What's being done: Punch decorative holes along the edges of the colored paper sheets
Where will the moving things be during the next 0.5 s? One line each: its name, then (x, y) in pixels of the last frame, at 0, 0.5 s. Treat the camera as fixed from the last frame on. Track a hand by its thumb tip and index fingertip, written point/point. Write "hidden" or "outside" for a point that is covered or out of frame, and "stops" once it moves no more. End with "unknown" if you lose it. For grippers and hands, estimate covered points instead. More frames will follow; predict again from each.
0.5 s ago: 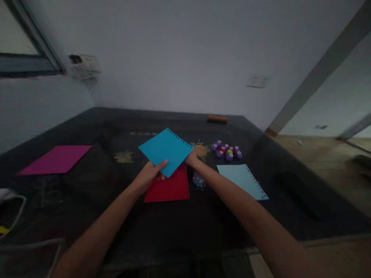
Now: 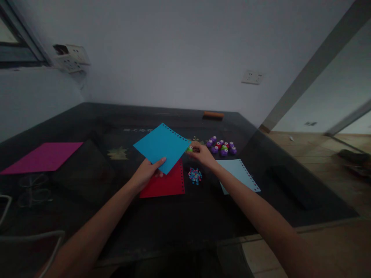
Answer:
left hand: (167, 158)/(162, 166) (174, 163)/(169, 171)

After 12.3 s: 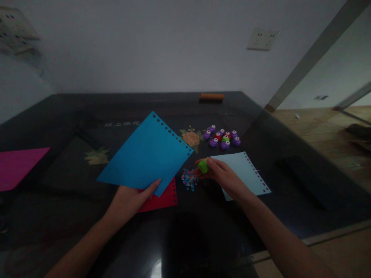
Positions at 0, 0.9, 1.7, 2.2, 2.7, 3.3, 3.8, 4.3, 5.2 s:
bright blue paper sheet: (147, 157) (150, 153) (150, 155) (155, 157) (154, 158) (158, 159) (159, 159) (162, 159) (199, 182)
green craft punch: (203, 166) (205, 166) (209, 160) (237, 124) (203, 139) (200, 135) (201, 132) (207, 132) (207, 132)
right hand: (205, 158)/(196, 164) (209, 158)/(195, 160) (204, 167)/(205, 152) (234, 128)/(235, 122) (201, 141)/(204, 137) (199, 138)/(201, 133) (201, 133)/(201, 126) (201, 131)/(199, 127) (215, 166)/(216, 163)

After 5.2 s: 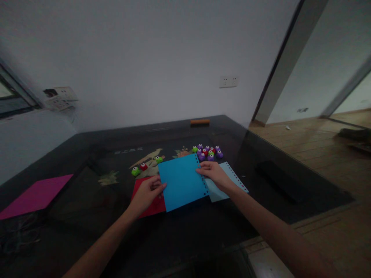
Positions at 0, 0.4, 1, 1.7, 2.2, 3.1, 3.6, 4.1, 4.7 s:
bright blue paper sheet: (182, 181) (216, 166) (222, 178) stops
left hand: (168, 184)/(169, 183) (189, 172)/(188, 161) (202, 193)/(210, 183) (205, 196)/(212, 188) (205, 197)/(211, 189) (205, 197)/(212, 190) (204, 195)/(212, 186) (145, 177)/(149, 173) (151, 184)/(152, 176)
right hand: (195, 171)/(197, 170) (225, 162)/(226, 159) (232, 170)/(231, 165) (231, 172)/(230, 166) (234, 169)/(233, 163) (234, 170)/(232, 165) (234, 169)/(232, 165) (231, 163)/(231, 162) (173, 170)/(170, 167)

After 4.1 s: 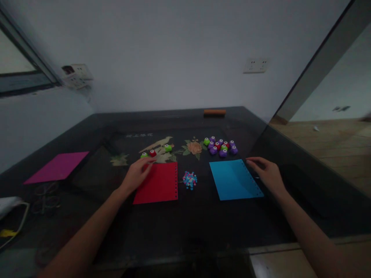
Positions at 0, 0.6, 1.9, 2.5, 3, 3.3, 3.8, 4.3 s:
red paper sheet: (158, 181) (158, 181) (156, 181) (157, 175) (170, 163) (176, 165) (177, 167) (179, 168)
left hand: (153, 165)/(158, 161) (159, 172)/(160, 164) (160, 176)/(158, 163) (152, 162)/(147, 150) (161, 169)/(161, 177) (167, 172)/(161, 188) (167, 175)/(161, 192) (168, 175)/(162, 191)
right hand: (248, 162)/(247, 160) (183, 161)/(180, 157) (175, 166)/(176, 166) (175, 159)/(174, 160) (191, 149)/(192, 150) (198, 155)/(197, 159) (196, 163)/(197, 171) (191, 177)/(190, 176)

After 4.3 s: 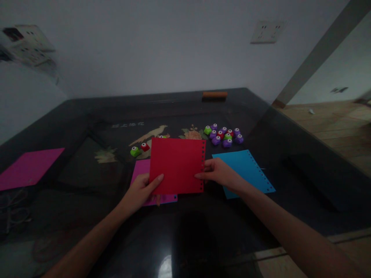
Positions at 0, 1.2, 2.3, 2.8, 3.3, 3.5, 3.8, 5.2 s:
red paper sheet: (177, 166) (191, 146) (193, 139) (194, 139) (190, 139) (187, 140) (187, 139) (192, 156)
green craft punch: (135, 152) (133, 151) (176, 173) (184, 175) (185, 180) stops
left hand: (165, 175)/(159, 196) (138, 152)/(135, 149) (182, 179)/(181, 167) (183, 179)/(186, 168) (190, 187)/(187, 178) (190, 188)/(187, 180) (190, 189)/(187, 179) (191, 184)/(189, 178)
right hand: (194, 177)/(192, 175) (200, 166)/(199, 157) (200, 162)/(199, 154) (200, 162)/(198, 157) (197, 164)/(198, 159) (195, 166)/(196, 161) (195, 166)/(196, 161) (190, 171)/(192, 172)

